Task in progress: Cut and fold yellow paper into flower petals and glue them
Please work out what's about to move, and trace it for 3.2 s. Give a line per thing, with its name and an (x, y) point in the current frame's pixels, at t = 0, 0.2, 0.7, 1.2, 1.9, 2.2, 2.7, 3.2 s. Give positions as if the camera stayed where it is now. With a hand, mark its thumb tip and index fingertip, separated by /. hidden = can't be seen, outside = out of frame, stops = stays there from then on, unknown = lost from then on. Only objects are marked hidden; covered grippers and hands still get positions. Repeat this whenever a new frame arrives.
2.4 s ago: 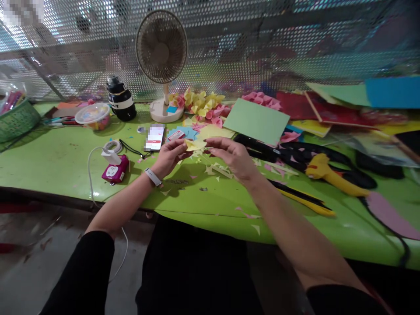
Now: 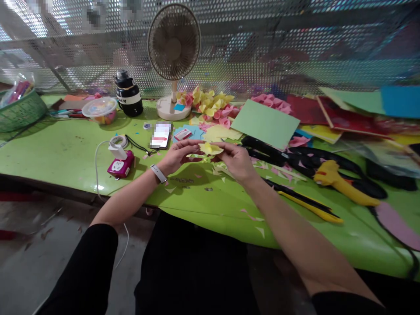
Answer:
yellow folded paper flower: (210, 150) (206, 154) (207, 155) (208, 157) (204, 156) (207, 154) (207, 153) (199, 166)
left hand: (198, 147)/(202, 143) (200, 152)/(205, 145) (199, 154)/(204, 152) (197, 155)/(204, 154) (201, 162)/(203, 157) (200, 154)/(203, 156) (199, 153)/(197, 156) (195, 167)/(189, 170)
right hand: (212, 151)/(207, 146) (214, 153)/(205, 149) (214, 155)/(203, 151) (212, 156)/(205, 156) (203, 162)/(196, 156) (208, 156)/(200, 154) (211, 155)/(207, 153) (223, 155)/(221, 155)

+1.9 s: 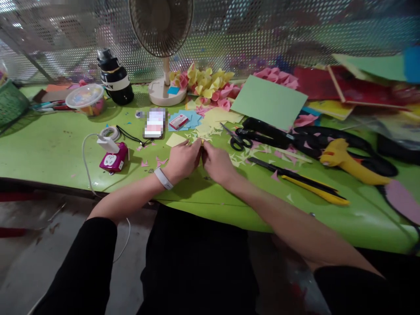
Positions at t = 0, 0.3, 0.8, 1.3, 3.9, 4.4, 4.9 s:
yellow folded paper flower: (201, 144) (205, 142) (204, 140) (197, 155) (203, 153) (211, 156) (218, 151)
yellow hot glue gun: (348, 159) (348, 159) (348, 159) (348, 159) (228, 148) (240, 141) (246, 135)
left hand: (199, 151)/(200, 145) (197, 142)/(201, 144) (196, 141)/(194, 145) (193, 157)/(186, 160) (195, 155)/(194, 156) (204, 157)/(200, 157) (215, 158)/(211, 152)
right hand: (201, 151)/(193, 144) (205, 143)/(197, 142) (208, 142)/(205, 141) (222, 142)/(219, 142) (215, 165)/(222, 158) (220, 155)/(224, 152) (221, 150)/(229, 150)

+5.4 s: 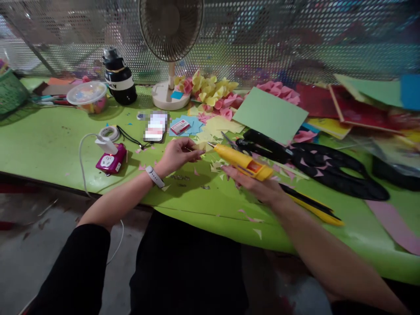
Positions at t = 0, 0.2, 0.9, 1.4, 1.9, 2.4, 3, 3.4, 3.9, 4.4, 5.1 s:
yellow folded paper flower: (201, 147) (199, 147) (201, 150) (201, 149) (201, 149) (200, 149) (202, 149) (204, 145) (200, 138) (197, 142) (204, 144)
yellow hot glue gun: (243, 162) (239, 163) (239, 163) (238, 163) (236, 164) (235, 164) (236, 163) (301, 140) (325, 164) (344, 183) (344, 183)
left hand: (207, 153)/(196, 152) (207, 152)/(195, 152) (207, 154)/(197, 154) (207, 154)/(197, 154) (207, 154)/(197, 155) (208, 155)/(197, 155) (208, 156)/(197, 155) (205, 148)/(196, 150) (200, 141)/(192, 142) (195, 135)/(190, 140) (200, 149)/(193, 142)
right hand: (222, 171)/(230, 173) (220, 174)/(226, 175) (219, 172)/(225, 174) (219, 170)/(228, 177) (220, 171)/(230, 177) (220, 170)/(231, 177) (221, 171)/(232, 178) (268, 151)/(289, 150) unknown

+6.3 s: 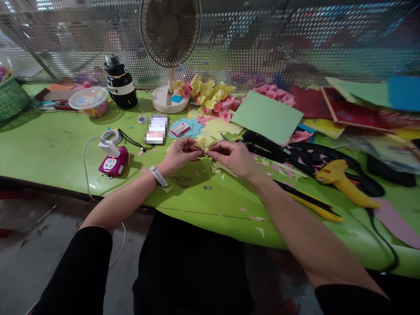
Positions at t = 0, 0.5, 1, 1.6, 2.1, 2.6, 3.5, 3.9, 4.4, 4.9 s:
left hand: (204, 153)/(196, 147) (207, 150)/(199, 151) (208, 151)/(199, 152) (208, 152)/(199, 153) (208, 154)/(200, 155) (206, 155)/(200, 155) (199, 150)/(202, 147) (197, 151)/(205, 145) (197, 148)/(199, 143) (194, 148)/(192, 152)
right hand: (205, 154)/(206, 153) (210, 147)/(212, 149) (211, 148)/(211, 149) (211, 148)/(209, 150) (211, 149)/(209, 151) (213, 150)/(217, 139) (218, 145)/(216, 136) (216, 144)/(215, 138) (214, 144)/(211, 138) (204, 153)/(201, 158)

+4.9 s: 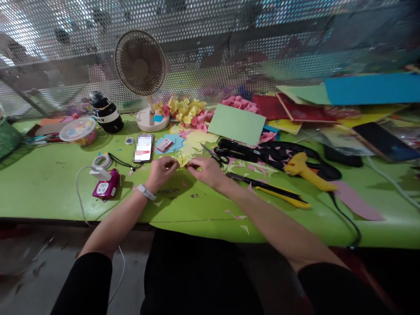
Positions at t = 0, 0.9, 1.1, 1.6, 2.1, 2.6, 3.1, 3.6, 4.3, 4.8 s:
yellow folded paper flower: (184, 161) (194, 139) (187, 132) (194, 146) (204, 135) (180, 129) (192, 103) hidden hidden hidden
left hand: (178, 163)/(178, 167) (189, 176)/(189, 178) (192, 184)/(193, 186) (194, 187)/(191, 190) (193, 185)/(192, 187) (191, 184)/(191, 186) stops
right hand: (188, 167)/(186, 171) (201, 141)/(202, 145) (190, 138)/(192, 141) (197, 151)/(197, 153) (209, 140)/(210, 143) (184, 133)/(184, 135) (197, 103)/(194, 109) (197, 146)/(201, 140) (196, 142)/(200, 137) (195, 142)/(199, 138)

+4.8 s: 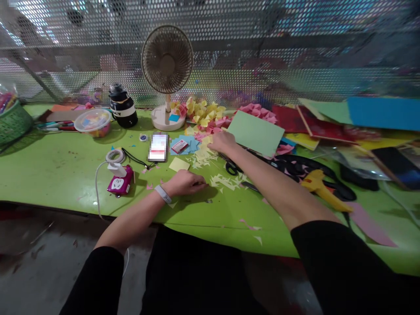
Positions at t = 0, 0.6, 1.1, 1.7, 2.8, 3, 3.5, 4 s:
pale yellow paper square: (207, 143) (211, 139) (213, 142) (207, 146) (214, 170) stops
left hand: (206, 186)/(204, 187) (208, 180)/(206, 183) (200, 164)/(204, 171) (195, 154)/(202, 166) (210, 173)/(207, 152) (210, 174)/(206, 156) (210, 174)/(208, 160) (211, 175)/(208, 162)
right hand: (209, 144)/(214, 141) (217, 136)/(215, 138) (219, 130)/(217, 131) (209, 147)/(207, 150) (215, 176)/(215, 178) (215, 176)/(220, 181) stops

